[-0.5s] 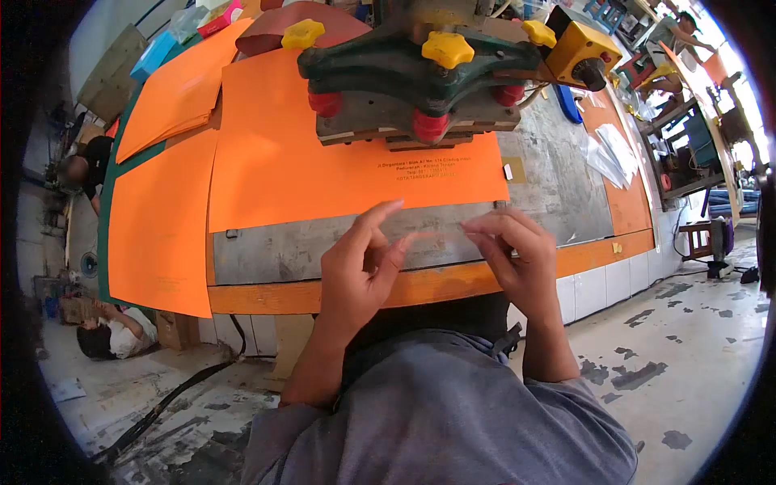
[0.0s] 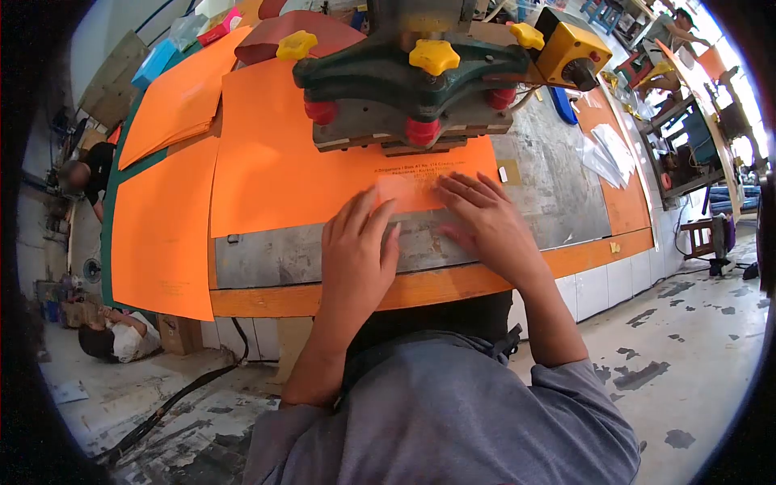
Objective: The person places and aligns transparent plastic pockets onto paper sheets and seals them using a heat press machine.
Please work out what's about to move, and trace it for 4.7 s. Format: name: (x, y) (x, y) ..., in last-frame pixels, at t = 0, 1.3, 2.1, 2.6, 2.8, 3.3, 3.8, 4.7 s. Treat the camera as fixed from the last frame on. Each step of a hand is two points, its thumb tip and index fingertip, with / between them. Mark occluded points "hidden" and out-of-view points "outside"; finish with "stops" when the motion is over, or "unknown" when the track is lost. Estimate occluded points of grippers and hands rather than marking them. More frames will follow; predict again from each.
small transparent plastic pocket: (407, 189) (425, 175) (415, 173) (414, 174) (414, 172) (413, 172) (414, 176) (420, 172)
left hand: (392, 232)/(394, 197) (408, 220)/(408, 168) (397, 205)/(388, 153) (397, 202)/(388, 153) (398, 201)/(389, 152) (398, 200)/(386, 152) (397, 198)/(379, 167) (399, 193)/(376, 173)
right hand: (445, 222)/(442, 188) (447, 201)/(451, 165) (443, 197)/(446, 155) (443, 197)/(449, 158) (443, 197)/(449, 157) (442, 197)/(450, 158) (441, 194)/(450, 162) (439, 196)/(449, 165)

